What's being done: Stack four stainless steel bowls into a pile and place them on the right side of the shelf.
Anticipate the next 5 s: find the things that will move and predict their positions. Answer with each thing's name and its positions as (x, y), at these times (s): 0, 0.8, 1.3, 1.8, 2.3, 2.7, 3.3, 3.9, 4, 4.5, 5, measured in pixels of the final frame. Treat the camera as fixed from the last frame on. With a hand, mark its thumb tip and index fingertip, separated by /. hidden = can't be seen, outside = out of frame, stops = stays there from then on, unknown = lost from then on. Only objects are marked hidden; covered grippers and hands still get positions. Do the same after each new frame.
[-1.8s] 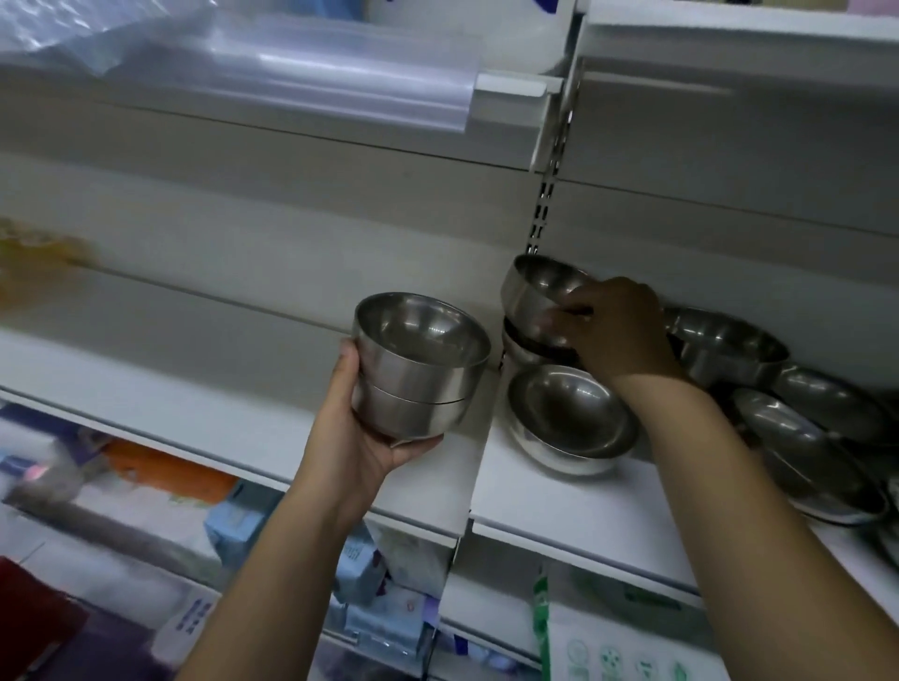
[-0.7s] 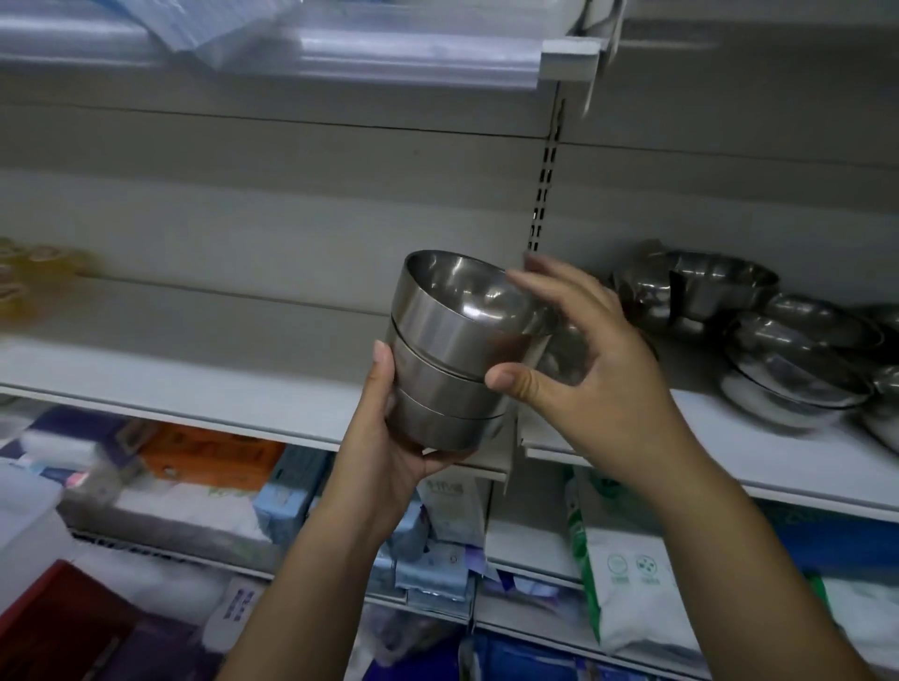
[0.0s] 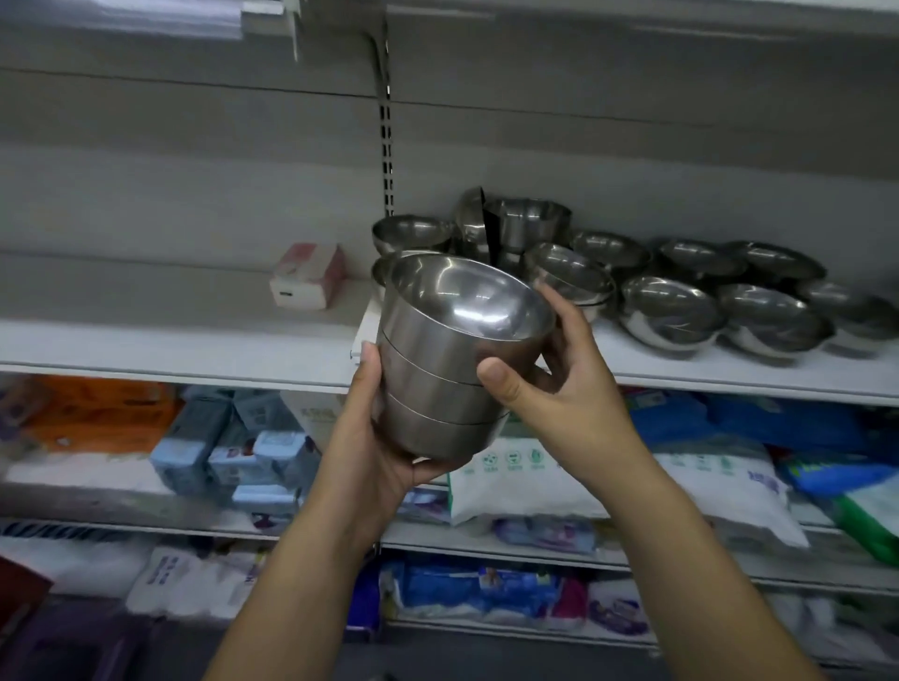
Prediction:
pair of nested straight-sided steel bowls: (440, 407) (352, 293) (353, 288) (361, 305) (453, 369) (666, 450) outside outside outside outside outside
straight-sided steel bowl: (465, 317) (356, 208) (357, 203) (369, 213) (469, 301) (729, 386) outside outside outside outside outside
straight-sided steel bowl: (528, 222) (513, 220) (518, 222) (488, 139) (486, 223) (758, 289) outside outside outside outside outside
left hand: (374, 346)/(432, 345) (273, 223)/(330, 234) (277, 217)/(331, 229) (284, 227)/(336, 231) (377, 288)/(436, 295) (630, 369)/(672, 373) outside outside outside outside outside
right hand: (484, 370)/(535, 277) (482, 225)/(500, 235) (505, 219)/(517, 223) (490, 165)/(485, 141) (525, 248)/(529, 241) outside outside outside outside outside outside

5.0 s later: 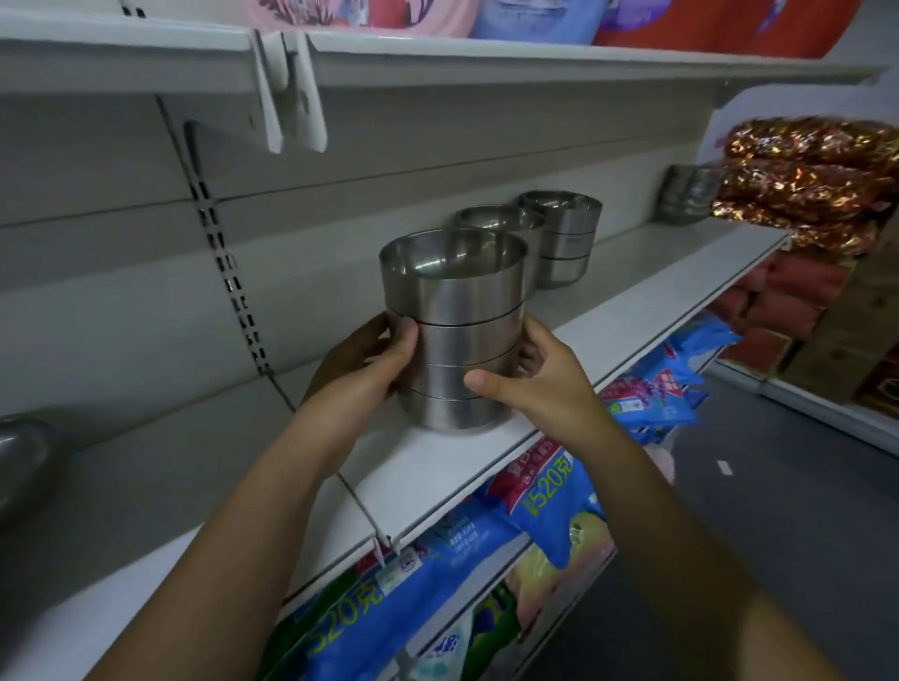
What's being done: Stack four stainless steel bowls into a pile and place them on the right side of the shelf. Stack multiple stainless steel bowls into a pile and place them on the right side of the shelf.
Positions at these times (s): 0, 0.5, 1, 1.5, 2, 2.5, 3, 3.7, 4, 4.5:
pair of nested straight-sided steel bowls: (455, 395) (428, 323) (425, 313) (424, 313) (407, 317) stops
straight-sided steel bowl: (455, 343) (426, 280) (422, 272) (422, 270) (420, 267) (420, 267) (420, 267) hidden hidden hidden
straight-sided steel bowl: (454, 275) (423, 231) (421, 226) (419, 225) (417, 226) (417, 226) (417, 226) hidden hidden hidden
small rounded steel bowl: (17, 466) (17, 466) (17, 466) (17, 466) (17, 466) (17, 466) (17, 466) outside outside outside
left hand: (418, 318)/(423, 305) (389, 304)/(380, 282) (404, 322)/(387, 290) (399, 335)/(380, 291) (216, 442)/(190, 388) outside outside outside outside unknown
right hand: (469, 381)/(488, 321) (429, 313)/(461, 271) (447, 295)/(470, 268) (443, 306)/(473, 279) (340, 400)/(367, 364) outside outside outside outside outside

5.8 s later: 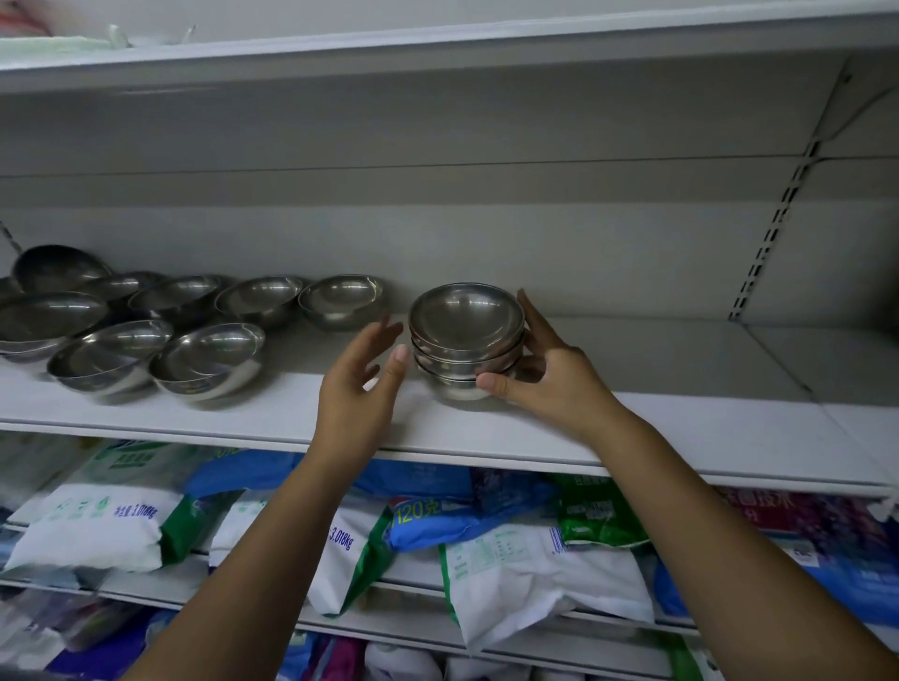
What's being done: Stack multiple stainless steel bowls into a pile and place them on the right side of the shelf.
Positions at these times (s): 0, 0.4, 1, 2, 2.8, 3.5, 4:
small rounded steel bowl: (465, 383) (471, 378) (473, 378) (471, 379) (346, 339) (348, 346) (344, 350)
small rounded steel bowl: (465, 364) (470, 358) (473, 358) (470, 359) (340, 322) (343, 328) (341, 331)
small rounded steel bowl: (465, 322) (473, 320) (473, 320) (474, 345) (348, 306) (349, 312) (345, 317)
small rounded steel bowl: (343, 300) (347, 296) (363, 301) (475, 301) (341, 278) (344, 283) (341, 299)
small rounded steel bowl: (207, 361) (207, 361) (207, 361) (207, 361) (207, 361) (246, 256) (330, 267)
left hand: (403, 350)/(395, 319) (364, 310)/(350, 293) (354, 306)/(353, 307) (435, 325)/(425, 302) (235, 381)/(190, 361) (261, 300)/(227, 280) (295, 291)/(282, 252)
right hand: (477, 383)/(518, 288) (477, 379)/(519, 292) (483, 377)/(523, 292) (473, 374)/(503, 297) (327, 343)/(357, 298) (329, 348)/(354, 294) (329, 346)/(358, 283)

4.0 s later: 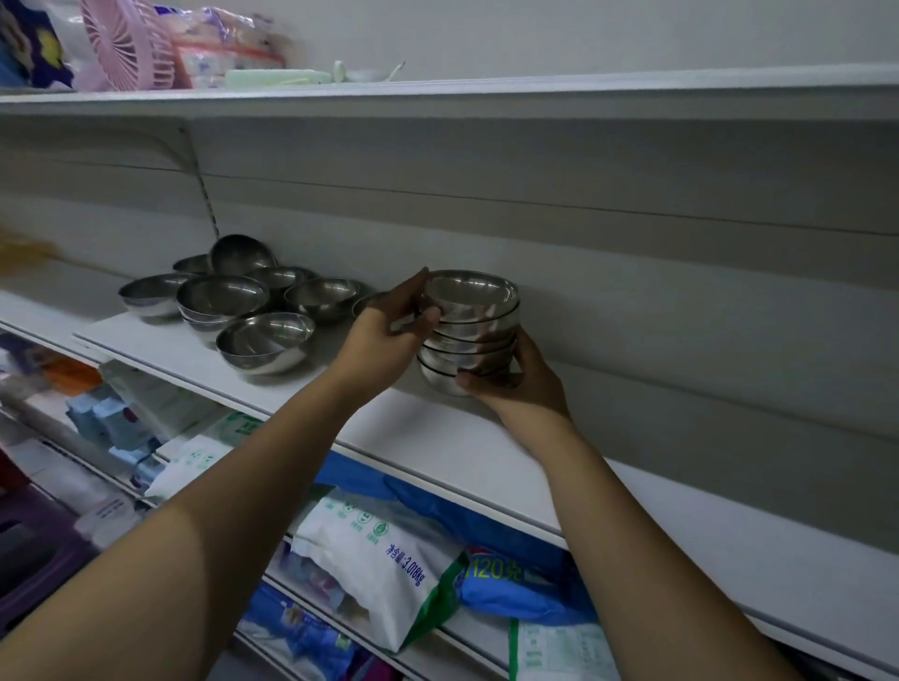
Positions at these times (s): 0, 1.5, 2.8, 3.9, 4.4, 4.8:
small rounded steel bowl: (461, 381) (451, 370) (420, 355) (565, 420) hidden hidden
small rounded steel bowl: (464, 362) (453, 355) (425, 342) (572, 403) hidden hidden
small rounded steel bowl: (465, 345) (455, 339) (427, 326) (580, 380) hidden hidden
small rounded steel bowl: (468, 329) (457, 323) (432, 312) (590, 359) hidden hidden
small rounded steel bowl: (469, 298) (465, 294) (453, 286) (620, 320) hidden hidden
left hand: (432, 315)/(427, 275) (431, 345)/(429, 328) (437, 302)/(436, 275) (590, 348)/(579, 285) unknown
right hand: (452, 378)/(491, 318) (478, 339)/(493, 319) (461, 313)/(502, 304) (560, 441)/(693, 366) unknown

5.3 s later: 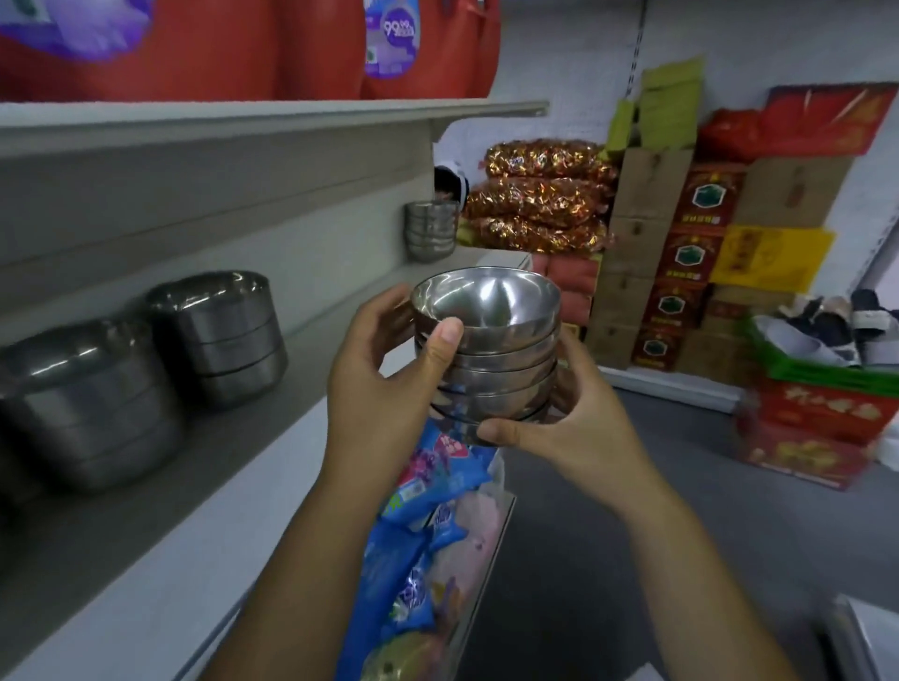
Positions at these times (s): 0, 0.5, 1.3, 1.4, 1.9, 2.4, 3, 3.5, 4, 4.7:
small rounded steel bowl: (487, 427) (451, 331) (411, 282) (411, 279) (405, 276) (408, 272) (405, 273) (405, 273) hidden hidden
small rounded steel bowl: (487, 403) (450, 314) (409, 270) (409, 268) (403, 265) (406, 261) (403, 261) (403, 261) hidden hidden
small rounded steel bowl: (486, 379) (449, 298) (407, 258) (407, 256) (401, 255) (405, 251) (402, 250) (402, 250) hidden hidden
small rounded steel bowl: (486, 358) (447, 284) (404, 249) (404, 247) (399, 246) (403, 242) (399, 240) (399, 240) hidden hidden
small rounded steel bowl: (486, 307) (443, 255) (395, 230) (396, 228) (391, 226) (395, 223) (393, 224) (393, 224) hidden hidden
left hand: (455, 326)/(424, 283) (424, 250)/(411, 247) (400, 227)/(379, 232) (399, 232)/(381, 228) (399, 256)/(374, 239) (393, 250)/(376, 237) (391, 298)/(353, 281) (302, 510)/(202, 507) unknown
right hand: (482, 439)/(525, 317) (452, 329)/(465, 260) (416, 282)/(409, 240) (414, 277)/(410, 238) (407, 273)/(409, 231) (416, 261)/(415, 229) (430, 292)/(424, 259) (349, 455)/(320, 387) outside unknown

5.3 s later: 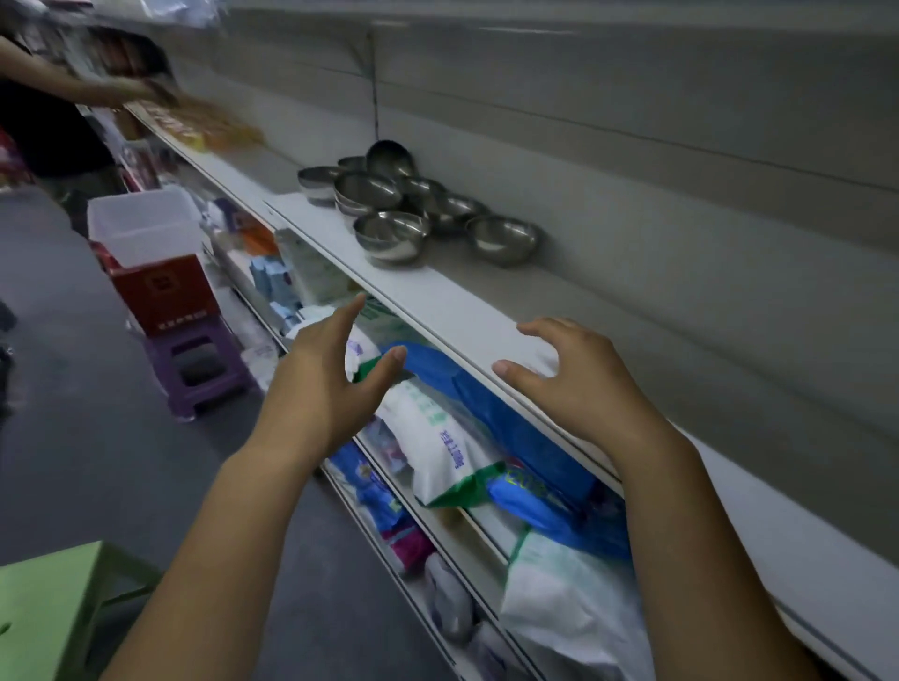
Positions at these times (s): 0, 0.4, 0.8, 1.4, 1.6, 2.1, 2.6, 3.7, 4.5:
small rounded steel bowl: (391, 236) (391, 236) (391, 236) (398, 233) (404, 242) (405, 251) (403, 241) (405, 241) (405, 249)
small rounded steel bowl: (503, 239) (503, 239) (501, 238) (517, 229) (461, 222) (433, 237) (432, 230) (429, 230) (425, 248)
small rounded steel bowl: (367, 192) (367, 192) (367, 192) (367, 192) (367, 192) (367, 192) (367, 192) (371, 178) (421, 208)
left hand: (402, 347)/(362, 288) (312, 257)/(298, 210) (373, 251)/(353, 193) (382, 250)/(368, 194) (383, 257)/(368, 192) (379, 248)/(378, 210) (354, 202)/(333, 176) (359, 190)/(348, 170) (395, 200)/(394, 190)
right hand: (496, 362)/(515, 324) (410, 273)/(450, 244) (443, 236)/(509, 217) (465, 223)/(535, 209) (406, 216)/(482, 193) (384, 239)/(445, 190) (391, 234)/(428, 195) (394, 230)/(428, 197) (393, 232)/(441, 197)

